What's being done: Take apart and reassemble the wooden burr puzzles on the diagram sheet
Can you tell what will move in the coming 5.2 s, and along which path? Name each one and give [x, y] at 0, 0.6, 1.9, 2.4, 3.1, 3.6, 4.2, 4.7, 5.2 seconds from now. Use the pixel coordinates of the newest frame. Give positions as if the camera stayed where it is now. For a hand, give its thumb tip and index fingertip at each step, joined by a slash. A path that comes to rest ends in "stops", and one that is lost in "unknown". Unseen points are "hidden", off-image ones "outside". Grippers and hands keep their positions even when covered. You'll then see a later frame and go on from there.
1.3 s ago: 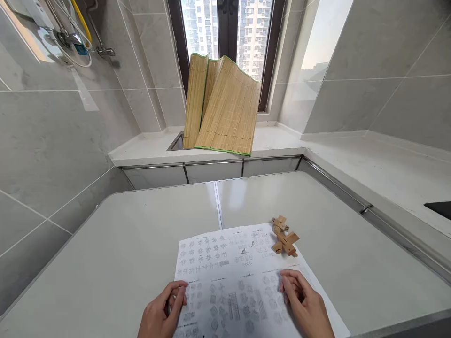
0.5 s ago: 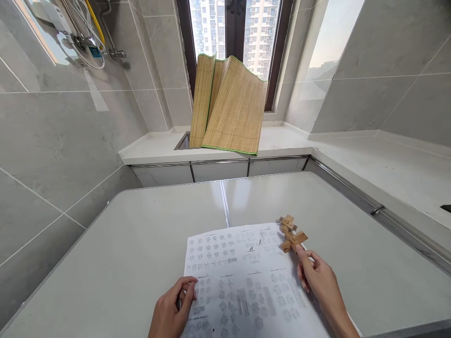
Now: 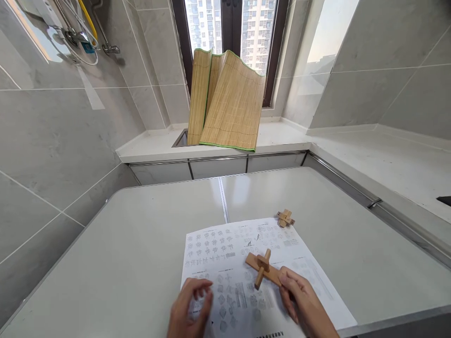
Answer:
brown wooden cross puzzle and its notched core slat: [263, 268] [250, 295] [251, 292] [251, 297] [254, 302] [251, 301] [248, 295] [246, 285] [250, 299]
left hand: [210, 292]/[209, 290] outside/[243, 264] [257, 329]/[245, 270] [254, 323]/[247, 271] [254, 331]/[247, 274] [258, 332]/[247, 273] [258, 330]/[244, 271] [255, 316]/[236, 264] outside/[244, 272]
right hand: [280, 271]/[286, 297] [266, 285]/[264, 302] [265, 283]/[258, 282] [264, 284]/[254, 284] [263, 290]/[255, 290] [264, 290]/[256, 286] [258, 291]/[252, 278] [256, 293]/[251, 303] [264, 298]/[253, 302]

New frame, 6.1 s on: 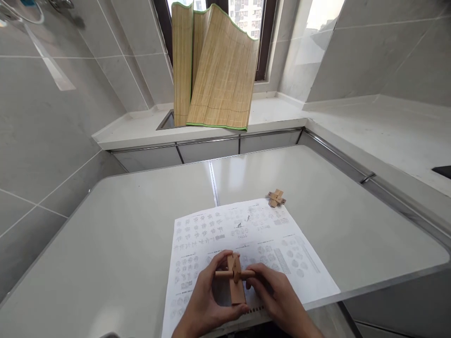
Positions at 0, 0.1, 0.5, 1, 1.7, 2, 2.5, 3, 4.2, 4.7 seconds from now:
brown wooden cross puzzle and its notched core slat: [235, 276] [236, 277] [239, 273] [254, 254] [251, 255] [249, 256] [248, 257] [246, 257] [240, 272] [237, 267]
brown slotted wooden slat: hidden hidden hidden hidden hidden hidden hidden hidden [242, 261] [202, 217]
left hand: [248, 309]/[235, 254] [249, 310]/[235, 255] [248, 302]/[231, 247] [242, 271]/[247, 265] [239, 269]/[241, 265] [239, 270]/[240, 268] [243, 273]/[241, 275] [234, 268]/[236, 269] [249, 281]/[237, 236] [212, 222]/[193, 206]
right hand: [250, 278]/[244, 279] [251, 278]/[245, 279] [250, 282]/[247, 288] [264, 270]/[259, 278] [260, 271]/[257, 278] [260, 270]/[256, 276] [259, 272]/[256, 280] [257, 274]/[255, 282] [248, 285]/[252, 296] [250, 280]/[252, 292]

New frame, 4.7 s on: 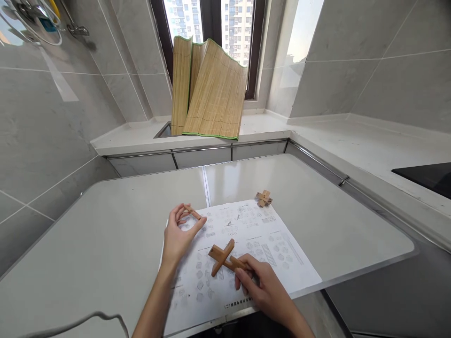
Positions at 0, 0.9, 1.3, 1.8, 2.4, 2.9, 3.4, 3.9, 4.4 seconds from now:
brown wooden cross puzzle and its notched core slat: [224, 258] [207, 234] [197, 209] [196, 208] [190, 209] [187, 212] [194, 210] [197, 218] [195, 219]
brown slotted wooden slat: [193, 213] [178, 222] [170, 233] hidden hidden hidden hidden hidden hidden
brown slotted wooden slat: [223, 257] [205, 233] [195, 208] [196, 208] [191, 207] [179, 201] [172, 213] [181, 225] [179, 225]
left hand: [203, 217]/[186, 204] [187, 227]/[182, 209] [179, 241]/[182, 222] [195, 223]/[195, 213] [196, 218]/[198, 217] [183, 213]/[186, 217] [178, 219]/[181, 226] [190, 232]/[187, 246] [186, 233]/[179, 247]
right hand: [236, 268]/[238, 282] [224, 237]/[228, 249] [211, 212]/[214, 221] [211, 214]/[212, 221] [205, 219]/[208, 225] [203, 222]/[207, 229] [207, 218]/[209, 226] [212, 219]/[213, 223] [210, 221]/[211, 223]

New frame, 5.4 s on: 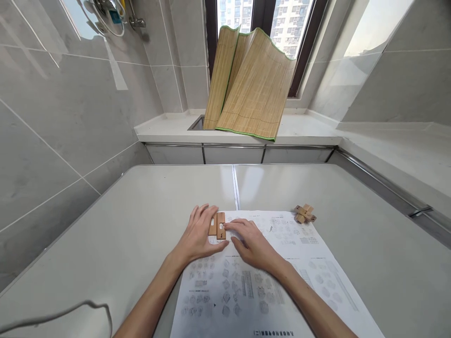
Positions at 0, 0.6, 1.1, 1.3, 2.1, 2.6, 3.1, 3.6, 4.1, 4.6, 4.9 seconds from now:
brown wooden cross puzzle and its notched core slat: [221, 225] [217, 218] [211, 213] [211, 211] [207, 208] stops
brown slotted wooden slat: [213, 225] [210, 222] [207, 219] [206, 215] [201, 213] stops
small light wooden burr puzzle: [304, 214] [304, 214] [304, 214] [306, 211] [266, 202] [261, 210] [241, 212] [240, 220] [238, 215] [239, 215] [242, 218]
left hand: [225, 240]/[222, 209] [223, 227]/[220, 205] [219, 221]/[212, 203] [218, 219]/[212, 200] [226, 222]/[230, 222] [255, 205]/[269, 213] [250, 223]/[245, 203] [243, 232]/[244, 212] [245, 227]/[235, 205] [245, 228]/[237, 204] [248, 233]/[240, 207]
right hand: [236, 238]/[224, 229] [250, 216]/[250, 215] [287, 203]/[284, 203] [298, 202]/[291, 200] [258, 204]/[254, 215] [254, 214]/[252, 230] [255, 208]/[249, 222] [244, 226]/[245, 239] [240, 224]/[237, 222] [245, 225]/[236, 213] [254, 213]/[237, 211]

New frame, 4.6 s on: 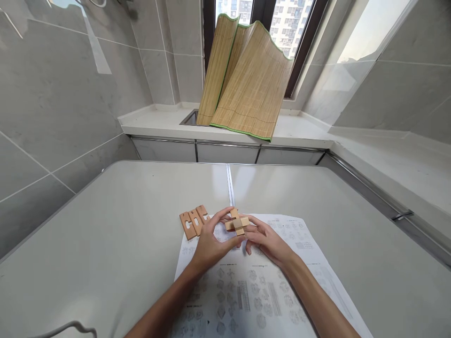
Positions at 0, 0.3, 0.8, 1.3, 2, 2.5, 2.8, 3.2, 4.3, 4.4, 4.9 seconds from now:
small light wooden burr puzzle: [237, 223] [241, 226] [230, 218] [233, 221] [236, 230] [237, 229] [243, 243] [236, 232] [227, 232] [226, 232] [218, 225]
light notched wooden stick: hidden hidden hidden hidden hidden hidden [242, 228] [255, 220] [235, 227] [234, 229] [225, 222]
left hand: [243, 236]/[234, 209] [247, 242]/[238, 212] [234, 222]/[231, 207] [240, 229]/[239, 215] [245, 238]/[244, 222] [246, 240]/[236, 219] [247, 249]/[243, 228] [240, 239]/[233, 221] [239, 241]/[235, 216] [237, 240]/[236, 217] [227, 227]/[227, 213]
right hand: [245, 234]/[234, 219] [254, 221]/[234, 217] [244, 221]/[241, 215] [240, 229]/[236, 216] [244, 227]/[242, 221] [243, 229]/[241, 226] [250, 223]/[245, 221] [255, 211]/[253, 208] [241, 224]/[235, 219] stops

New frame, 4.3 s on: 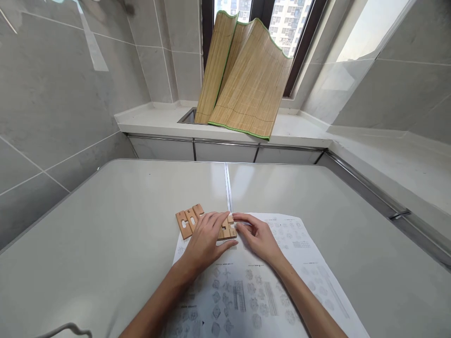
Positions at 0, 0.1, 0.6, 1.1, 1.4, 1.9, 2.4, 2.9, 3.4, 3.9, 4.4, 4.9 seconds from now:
small light wooden burr puzzle: [223, 231] [222, 231] [215, 224] [211, 219] stops
light notched wooden stick: [232, 226] [231, 228] [222, 222] [218, 217] stops
left hand: [235, 240]/[232, 215] [234, 239]/[233, 216] [224, 226]/[223, 212] [244, 248]/[256, 230] [244, 250]/[256, 232] [240, 245]/[251, 237] [231, 240]/[235, 248] [227, 236]/[230, 244] [227, 237]/[229, 245] [205, 232]/[211, 241] [200, 234]/[191, 203] [200, 230]/[193, 208]
right hand: [238, 224]/[232, 218] [238, 225]/[230, 217] [238, 226]/[231, 220] [245, 232]/[235, 225] [247, 234]/[235, 225] [243, 235]/[233, 231] [240, 227]/[233, 228] [239, 228]/[232, 229] [238, 229]/[231, 231] [239, 230]/[231, 232] stops

